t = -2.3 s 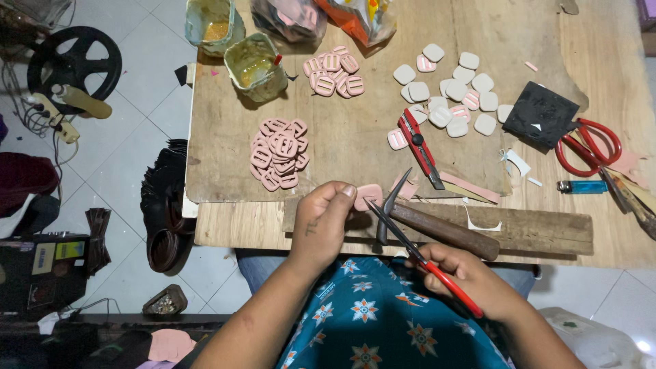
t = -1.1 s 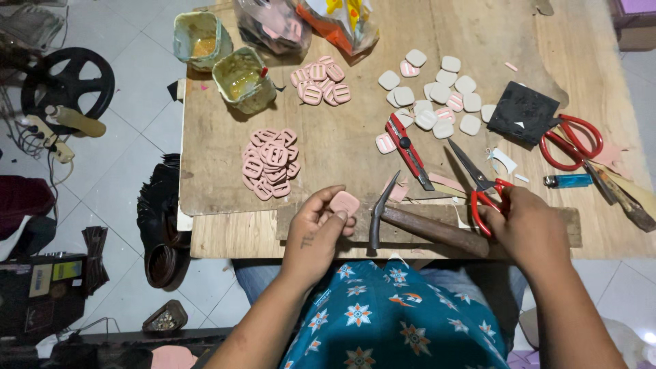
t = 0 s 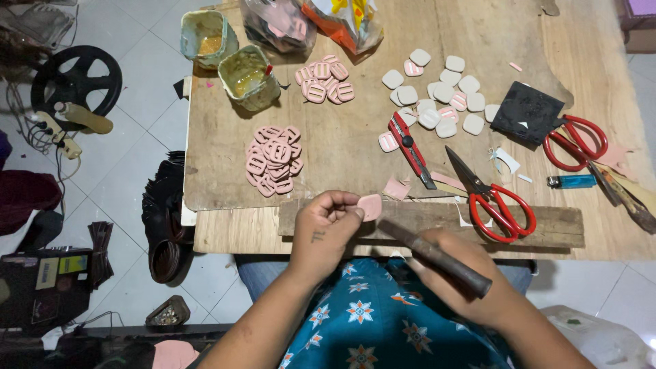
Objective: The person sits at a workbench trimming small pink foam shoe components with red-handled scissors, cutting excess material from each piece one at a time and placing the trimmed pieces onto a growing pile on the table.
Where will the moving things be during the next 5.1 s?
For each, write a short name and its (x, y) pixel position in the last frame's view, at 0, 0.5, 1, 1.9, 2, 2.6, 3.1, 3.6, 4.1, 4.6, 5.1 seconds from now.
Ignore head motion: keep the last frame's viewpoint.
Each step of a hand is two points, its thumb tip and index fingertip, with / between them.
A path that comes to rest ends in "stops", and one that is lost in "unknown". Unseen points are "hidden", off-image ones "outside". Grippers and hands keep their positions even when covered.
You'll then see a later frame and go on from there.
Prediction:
hammer with wooden handle: (433, 256) (421, 264) (438, 269) (447, 246) (446, 247) (437, 268) (428, 266) (433, 217) (412, 234) (413, 230) (433, 227)
pink foam buckle piece: (369, 207) (373, 216) (391, 238) (397, 236) (395, 235) (394, 231) (377, 219) (373, 216) (373, 214) (373, 216) (372, 219)
left hand: (359, 212)/(360, 201) (369, 224)/(372, 219) (376, 237)/(379, 233) (385, 235)/(392, 227) (384, 236)/(389, 229) (380, 231)/(386, 229) (370, 224)/(370, 221) (369, 234)/(368, 224) (370, 232)/(368, 223) (365, 234)/(367, 207) (370, 234)/(373, 201)
right hand: (417, 271)/(420, 248) (399, 271)/(399, 252) (393, 267)/(420, 263) (414, 237)/(423, 233) (414, 237)/(427, 230) (394, 267)/(419, 260) (390, 271)/(415, 260) (424, 237)/(436, 217) (400, 247)/(393, 216) (401, 242)/(400, 225) (423, 239)/(420, 214)

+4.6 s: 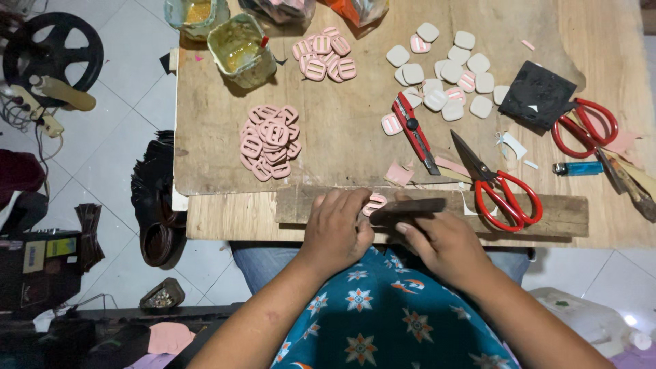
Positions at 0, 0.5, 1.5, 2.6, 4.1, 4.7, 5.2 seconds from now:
hammer with wooden handle: (415, 217) (436, 215) (423, 214) (442, 248) (430, 252) (429, 253) (435, 248)
pink foam buckle piece: (374, 203) (373, 206) (373, 208) (377, 205) (381, 208) (390, 218) (384, 218)
left hand: (365, 221)/(368, 193) (370, 221)/(374, 187) (373, 221)/(372, 197) (375, 210)/(380, 193) (370, 211)/(377, 198) (378, 227)/(389, 209) (374, 220)/(383, 210)
right hand: (402, 230)/(401, 212) (424, 226)/(422, 201) (413, 228)/(405, 193) (423, 253)/(416, 224) (409, 265)/(400, 226) (409, 269)/(399, 232) (407, 252)/(407, 227)

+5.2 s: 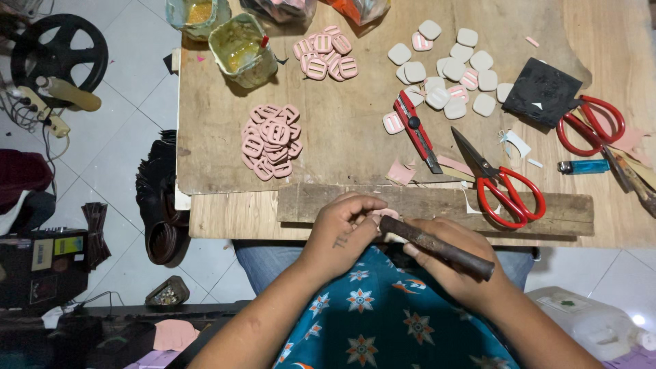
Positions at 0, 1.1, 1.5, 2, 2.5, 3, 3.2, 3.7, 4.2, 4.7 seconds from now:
hammer with wooden handle: (437, 247) (427, 248) (420, 257) (435, 225) (409, 215) (409, 215) (411, 229) (411, 216) (410, 215) (399, 210)
pink foam buckle piece: (385, 217) (378, 218) (380, 235) (373, 200) (369, 201) (370, 200) (373, 203) (373, 203) (372, 203) (365, 204)
left hand: (376, 219)/(384, 209) (373, 221)/(382, 211) (382, 232)/(392, 232) (366, 210)/(366, 203) (369, 219)/(364, 212) stops
right hand: (409, 251)/(409, 226) (398, 253)/(404, 229) (400, 260)/(399, 239) (432, 231)/(436, 204) (401, 227)/(391, 192) (397, 231)/(384, 201) (405, 245)/(389, 209) (401, 231)/(394, 197) (398, 228)/(390, 199) (383, 217)/(375, 192)

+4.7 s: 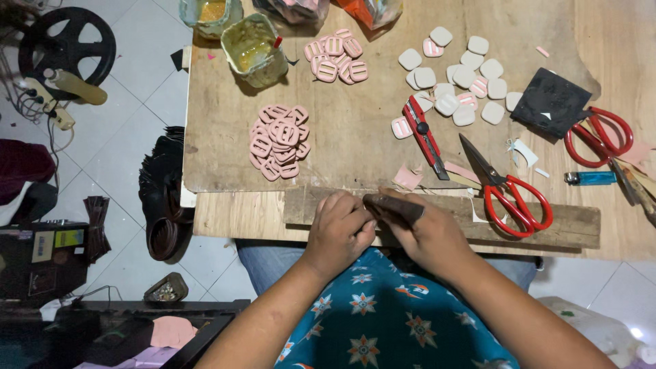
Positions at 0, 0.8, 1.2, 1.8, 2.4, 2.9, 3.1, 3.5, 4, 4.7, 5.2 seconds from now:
red-handled scissors with dark blades: (500, 184) (500, 184) (500, 184) (500, 184) (500, 184) (500, 184) (490, 183) (508, 182) (440, 251) stops
hammer with wooden handle: (405, 214) (430, 228) (432, 225) (433, 225) (432, 226) (430, 221) (438, 224) stops
pink foam buckle piece: (370, 207) (282, 128) hidden hidden (279, 134) stops
pink foam buckle piece: (327, 71) (327, 71) (327, 71) (322, 73) (339, 134) (353, 188) (344, 205) (362, 198) (380, 179) (380, 187) (376, 187)
left hand: (373, 225)/(370, 219) (278, 127)/(278, 120) (289, 108)/(287, 101) (325, 89)/(325, 83) (335, 85)/(335, 83) (353, 195)/(353, 174) (344, 207)/(347, 195) (353, 196)/(355, 186) (369, 179)/(370, 163) (365, 184)/(374, 177) (358, 185)/(367, 178)
right hand: (388, 221)/(381, 196) (414, 223)/(414, 187) (412, 224)/(413, 188) (408, 227)/(410, 191) (402, 228)/(397, 198) (412, 229)/(411, 204) (489, 199)/(497, 183) (510, 205)/(528, 178) (441, 276)/(423, 255) (439, 272)/(428, 256) (437, 268)/(420, 254)

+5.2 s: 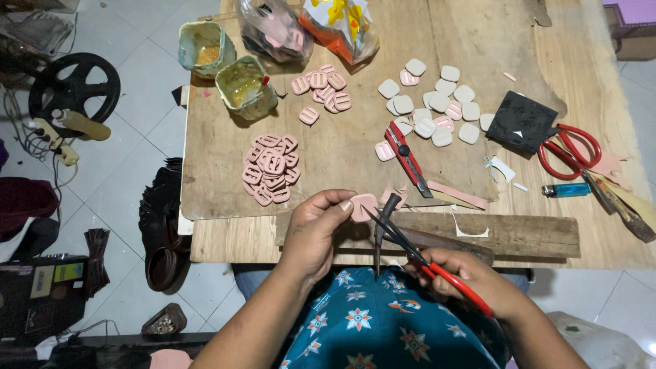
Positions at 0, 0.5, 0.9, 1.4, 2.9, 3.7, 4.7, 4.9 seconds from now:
red-handled scissors with dark blades: (424, 263) (418, 263) (415, 261) (414, 264) (407, 263) (406, 262) (418, 270) (420, 269)
right hand: (429, 284)/(413, 272) (421, 284)/(414, 275) (419, 288)/(421, 282) (417, 289)/(413, 278) (408, 287)/(402, 278) (408, 286)/(407, 281) (421, 292)/(411, 280) (422, 290)/(411, 283)

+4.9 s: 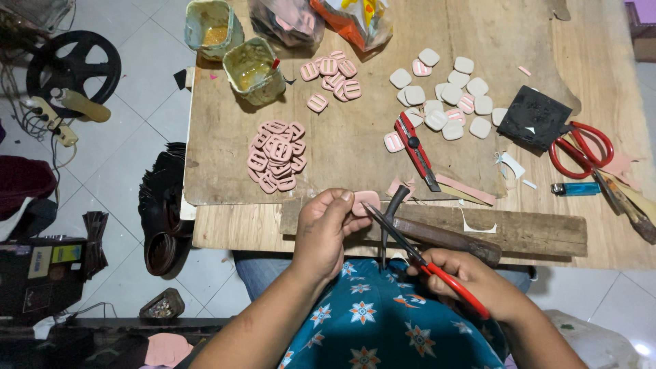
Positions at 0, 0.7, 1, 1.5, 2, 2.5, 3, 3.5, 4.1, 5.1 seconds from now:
right hand: (424, 283)/(413, 276) (423, 282)/(414, 273) (417, 282)/(417, 278) (416, 283)/(426, 285) (425, 286)/(414, 273) stops

